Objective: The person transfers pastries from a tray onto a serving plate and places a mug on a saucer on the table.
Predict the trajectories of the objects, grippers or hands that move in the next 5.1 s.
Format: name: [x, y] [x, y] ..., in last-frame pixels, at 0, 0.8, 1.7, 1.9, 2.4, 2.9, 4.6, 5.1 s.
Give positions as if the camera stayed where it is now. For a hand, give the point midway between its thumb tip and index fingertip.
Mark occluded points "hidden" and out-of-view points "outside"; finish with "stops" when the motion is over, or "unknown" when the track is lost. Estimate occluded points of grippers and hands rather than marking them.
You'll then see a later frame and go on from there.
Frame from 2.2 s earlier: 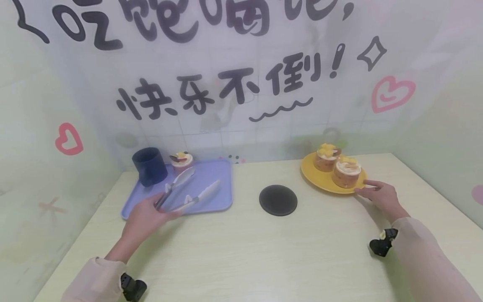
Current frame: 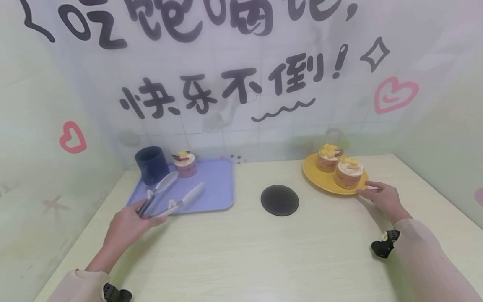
white-tipped metal tongs: [167, 198] [165, 197] [167, 192] [168, 191] [171, 186] [173, 182] stops
left hand: [150, 206] [151, 205] [157, 202] [158, 203] [162, 199] [164, 193] [167, 189] [166, 187]

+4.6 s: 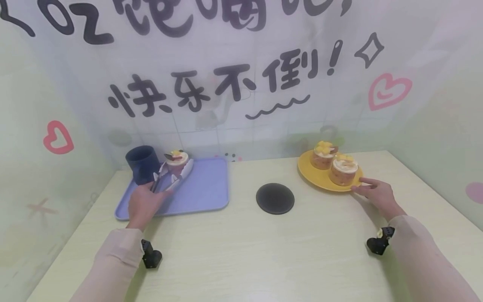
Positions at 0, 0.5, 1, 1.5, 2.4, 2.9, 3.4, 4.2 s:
white-tipped metal tongs: [167, 180] [167, 179] [165, 179] [163, 179] [164, 179] [168, 178] [172, 179] [180, 178]
small round cream-topped pastry: [177, 163] [177, 162] [176, 163] [175, 161] [177, 161] [180, 160] [187, 160] [195, 159]
left hand: [160, 190] [159, 187] [157, 188] [156, 188] [153, 186] [156, 186] [161, 186] [170, 185]

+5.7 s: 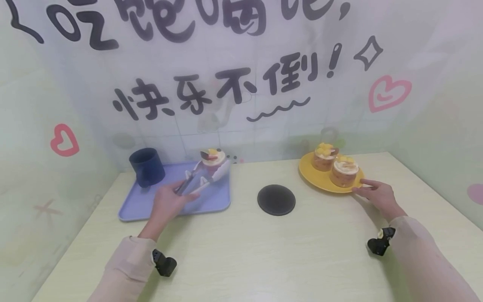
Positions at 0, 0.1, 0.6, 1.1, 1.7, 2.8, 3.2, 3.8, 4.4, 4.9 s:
white-tipped metal tongs: [197, 180] [198, 180] [203, 180] [207, 179] [214, 180] [225, 181] [231, 181] [236, 181] [244, 182] [250, 182]
small round cream-topped pastry: [214, 161] [215, 161] [220, 161] [225, 161] [232, 162] [242, 163] [247, 164] [252, 164] [261, 165] [265, 166]
left hand: [186, 186] [187, 186] [192, 186] [196, 186] [203, 187] [213, 188] [219, 188] [224, 188] [232, 189] [238, 189]

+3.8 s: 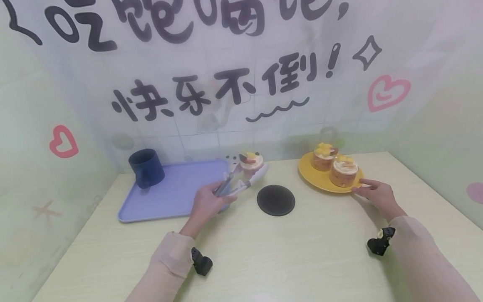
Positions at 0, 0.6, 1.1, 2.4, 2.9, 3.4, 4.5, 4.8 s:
white-tipped metal tongs: [235, 181] [244, 182] [249, 183] [257, 182] [261, 182] [268, 181] [279, 181] [282, 180]
small round cream-topped pastry: [251, 164] [260, 166] [264, 166] [272, 166] [276, 167] [284, 166] [296, 167] [298, 167]
left hand: [224, 189] [232, 189] [237, 189] [245, 189] [250, 189] [256, 188] [266, 188] [268, 188]

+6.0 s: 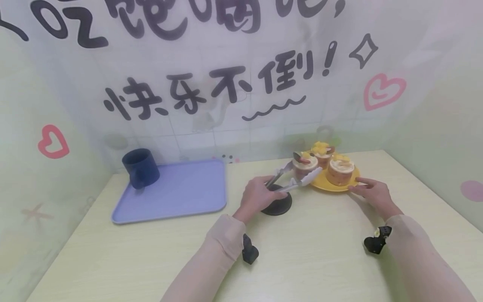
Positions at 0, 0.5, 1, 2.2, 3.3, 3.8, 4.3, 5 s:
white-tipped metal tongs: [288, 179] [292, 179] [297, 178] [298, 176] [299, 177] [295, 179] [290, 180] [279, 178]
small round cream-topped pastry: [306, 166] [310, 166] [314, 166] [315, 166] [318, 168] stops
left hand: [275, 186] [279, 187] [284, 188] [287, 185] [284, 190] [280, 192] [274, 193] [265, 188]

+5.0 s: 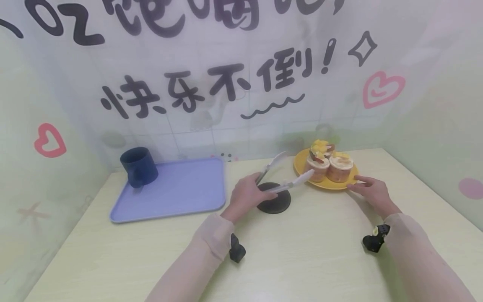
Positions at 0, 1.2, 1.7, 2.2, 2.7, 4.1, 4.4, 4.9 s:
white-tipped metal tongs: [278, 177] [249, 175] [241, 174] [234, 174] [225, 175] [204, 180] [200, 181] [191, 185]
left hand: [264, 187] [236, 184] [228, 185] [221, 186] [213, 187] [192, 194] [188, 196] [181, 197]

